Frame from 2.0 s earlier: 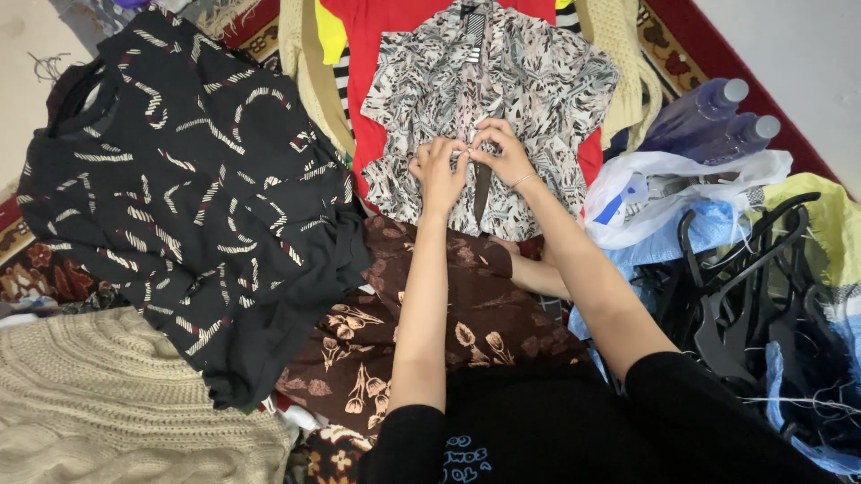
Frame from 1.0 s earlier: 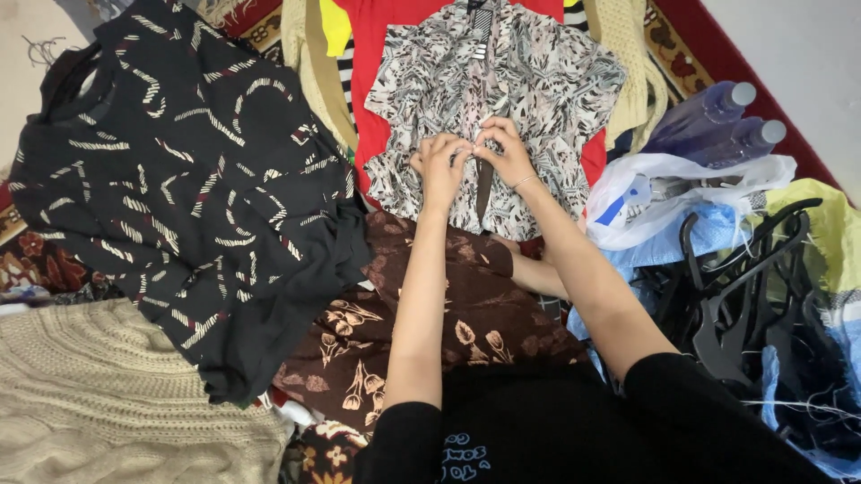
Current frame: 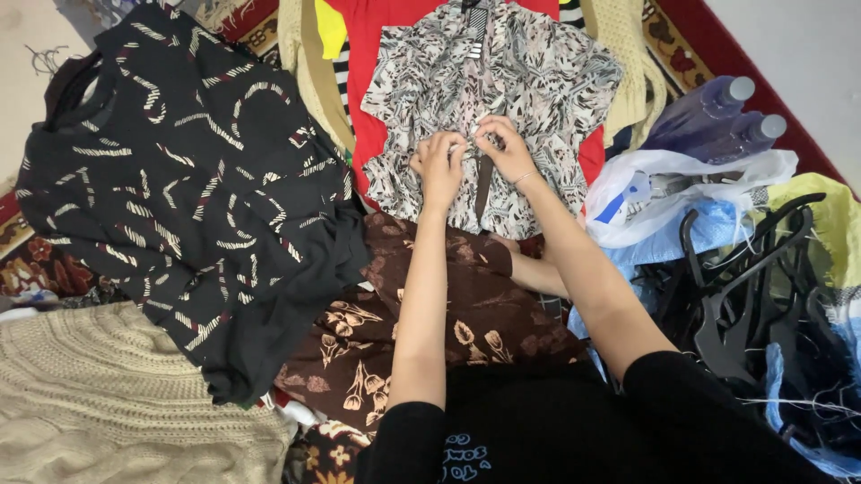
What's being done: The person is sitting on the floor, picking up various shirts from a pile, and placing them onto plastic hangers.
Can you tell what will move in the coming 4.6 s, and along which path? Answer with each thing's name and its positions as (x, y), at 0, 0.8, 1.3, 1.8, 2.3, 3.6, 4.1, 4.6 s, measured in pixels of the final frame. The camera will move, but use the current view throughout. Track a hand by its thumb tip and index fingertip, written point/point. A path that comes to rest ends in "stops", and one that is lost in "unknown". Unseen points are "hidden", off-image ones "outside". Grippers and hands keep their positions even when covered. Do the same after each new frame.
left hand: (468, 146)/(465, 144) (429, 142)/(440, 132) (455, 138)/(434, 126) (471, 149)/(467, 131) (452, 159)/(458, 134) (474, 157)/(470, 154) stops
right hand: (474, 140)/(476, 134) (476, 165)/(465, 147) (496, 144)/(491, 131) (494, 136)/(483, 125) (466, 148)/(461, 129) (473, 152)/(475, 144) (471, 155)/(472, 146) (473, 159)/(474, 149)

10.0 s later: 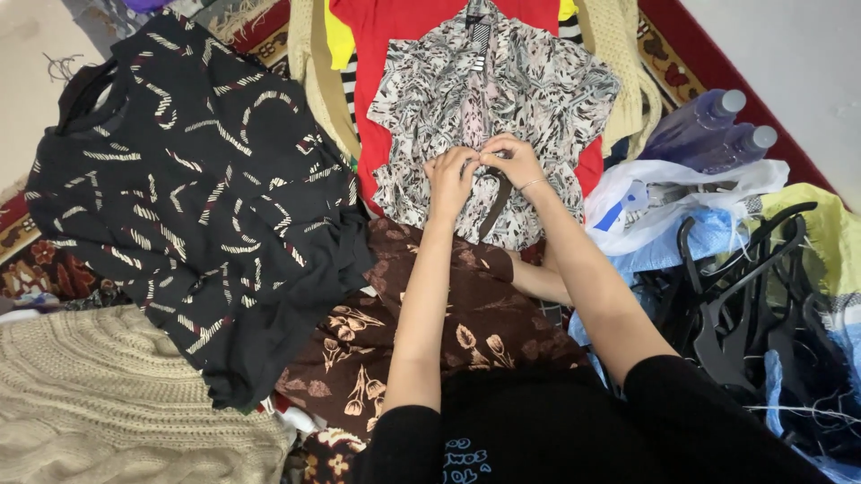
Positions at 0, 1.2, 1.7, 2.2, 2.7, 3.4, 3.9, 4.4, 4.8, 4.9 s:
right hand: (478, 159)/(482, 151) (501, 146)/(486, 145) (484, 153)/(478, 145) (475, 163)/(476, 153) stops

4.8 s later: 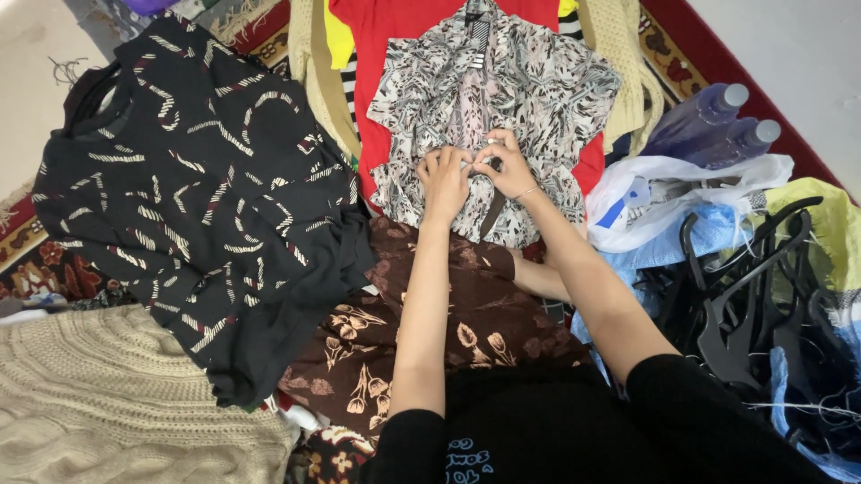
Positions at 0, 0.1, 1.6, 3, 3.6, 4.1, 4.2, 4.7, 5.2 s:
right hand: (472, 167)/(477, 159) (471, 166)/(477, 159) (478, 167)/(481, 156) (479, 158)/(480, 152) (478, 160)/(479, 152) (481, 152)/(480, 150) (478, 159)/(479, 152) (484, 150)/(485, 144) (503, 129)/(502, 127)

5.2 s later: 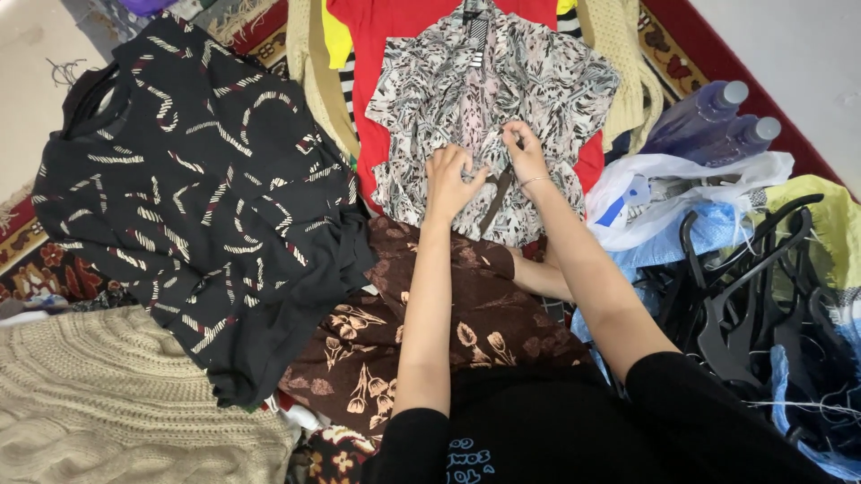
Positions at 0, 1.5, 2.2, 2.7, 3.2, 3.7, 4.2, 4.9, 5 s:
left hand: (489, 171)/(467, 173) (463, 167)/(470, 161) (471, 171)/(469, 159) stops
right hand: (503, 130)/(502, 127) (471, 165)/(473, 154) (475, 162)/(476, 153) (474, 161)/(476, 151) (476, 169)/(478, 157) stops

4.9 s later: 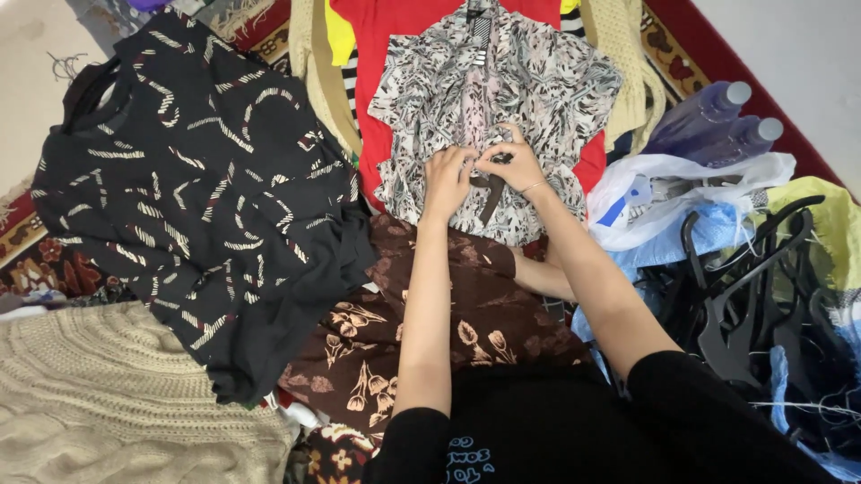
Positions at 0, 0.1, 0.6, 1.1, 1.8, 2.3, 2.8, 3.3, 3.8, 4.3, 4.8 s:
left hand: (473, 165)/(478, 157) (473, 166)/(479, 159) (473, 165)/(477, 160) (476, 171)/(476, 161) (479, 166)/(479, 159) (478, 165)/(477, 159) (477, 165)/(475, 153) (478, 166)/(476, 152) (477, 161)/(468, 147) (471, 155)/(459, 145) (480, 179)/(462, 179)
right hand: (476, 167)/(482, 157) (476, 167)/(482, 156) (475, 166)/(482, 155) (476, 167)/(483, 157) (477, 167)/(483, 155) (477, 165)/(484, 153) (477, 165)/(483, 152) (478, 164)/(482, 154) (478, 166)/(484, 156) (478, 167)/(483, 156) (494, 155)/(478, 157)

